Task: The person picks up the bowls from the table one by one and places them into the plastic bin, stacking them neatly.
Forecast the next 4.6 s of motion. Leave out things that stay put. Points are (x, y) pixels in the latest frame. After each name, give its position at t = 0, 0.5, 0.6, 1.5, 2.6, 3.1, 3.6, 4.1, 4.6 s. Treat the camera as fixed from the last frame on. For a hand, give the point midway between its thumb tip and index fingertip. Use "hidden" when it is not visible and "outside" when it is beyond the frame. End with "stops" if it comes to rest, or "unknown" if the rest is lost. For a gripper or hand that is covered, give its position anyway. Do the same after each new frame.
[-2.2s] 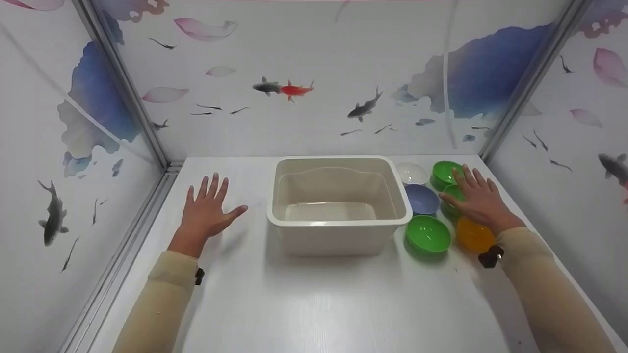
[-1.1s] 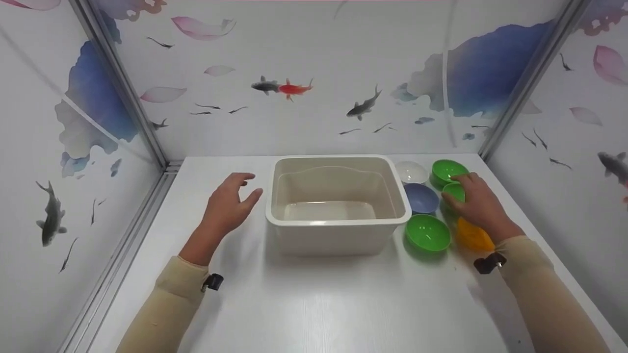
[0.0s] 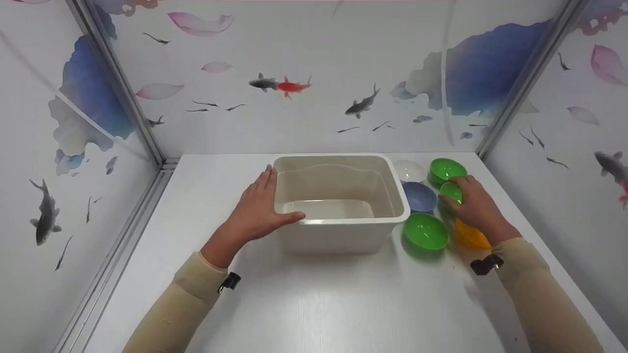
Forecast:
orange plastic bowl: (473, 233) (473, 233) (473, 233) (473, 233) (474, 230) (474, 230) (478, 228) (477, 219) (469, 205)
right hand: (447, 191) (449, 193) (451, 193) (474, 210) (478, 227) (475, 228) (479, 227) (478, 220) (468, 208)

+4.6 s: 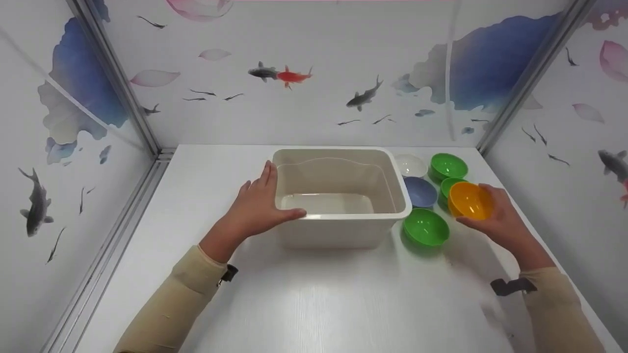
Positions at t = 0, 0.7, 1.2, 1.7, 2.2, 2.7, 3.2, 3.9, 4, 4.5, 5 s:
orange plastic bowl: (471, 202) (449, 185) (434, 173) (415, 168) (391, 166) (371, 168) (354, 166) (331, 158) (327, 156) (319, 154) (309, 160)
right hand: (469, 204) (448, 188) (434, 177) (415, 172) (393, 171) (374, 173) (358, 170) (334, 164) (332, 162) (325, 158) (313, 164)

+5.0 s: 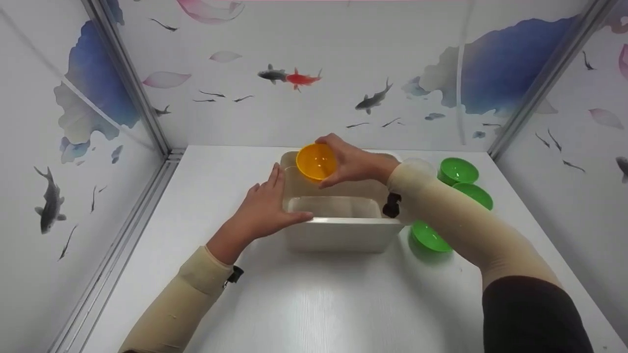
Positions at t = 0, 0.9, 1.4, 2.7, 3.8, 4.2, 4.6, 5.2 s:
orange plastic bowl: (317, 163) (304, 187) (303, 191) (303, 203) stops
right hand: (321, 167) (306, 190) (304, 195) (307, 208) (308, 205) (309, 201) (322, 186) (358, 158)

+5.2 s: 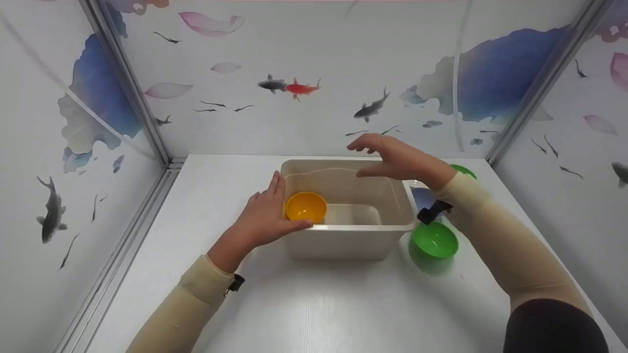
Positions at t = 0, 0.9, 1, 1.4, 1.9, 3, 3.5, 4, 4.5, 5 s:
right hand: (357, 165) (422, 193) (429, 195) (449, 202) (461, 209) (445, 228) (439, 235) (438, 239) stops

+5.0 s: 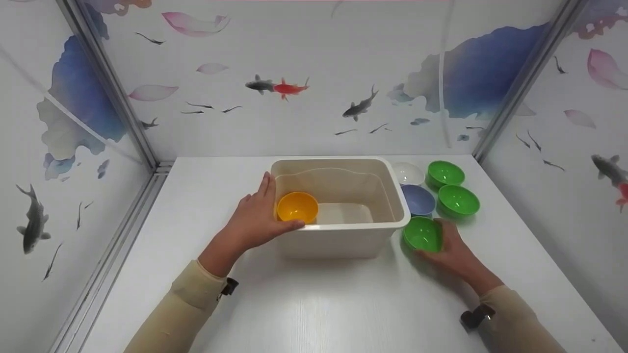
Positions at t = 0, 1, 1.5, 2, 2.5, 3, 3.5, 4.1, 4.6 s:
green plastic bowl: (423, 235) (430, 227) (434, 220) (440, 207) (441, 197) (438, 186) (432, 180) (420, 174) (407, 169)
right hand: (428, 235) (434, 229) (438, 220) (442, 209) (444, 197) (442, 186) (436, 180) (425, 175) (412, 171)

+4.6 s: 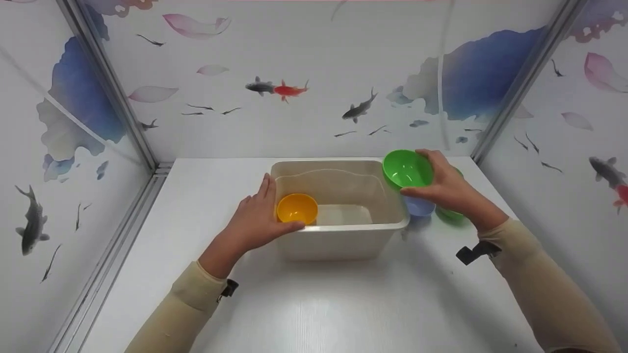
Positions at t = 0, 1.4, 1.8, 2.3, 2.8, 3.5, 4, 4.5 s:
green plastic bowl: (407, 171) (375, 162) (367, 159) (356, 158) (340, 157) (323, 159) (315, 164) (307, 174)
right hand: (412, 173) (382, 164) (373, 161) (361, 160) (346, 160) (330, 163) (322, 168) (315, 178)

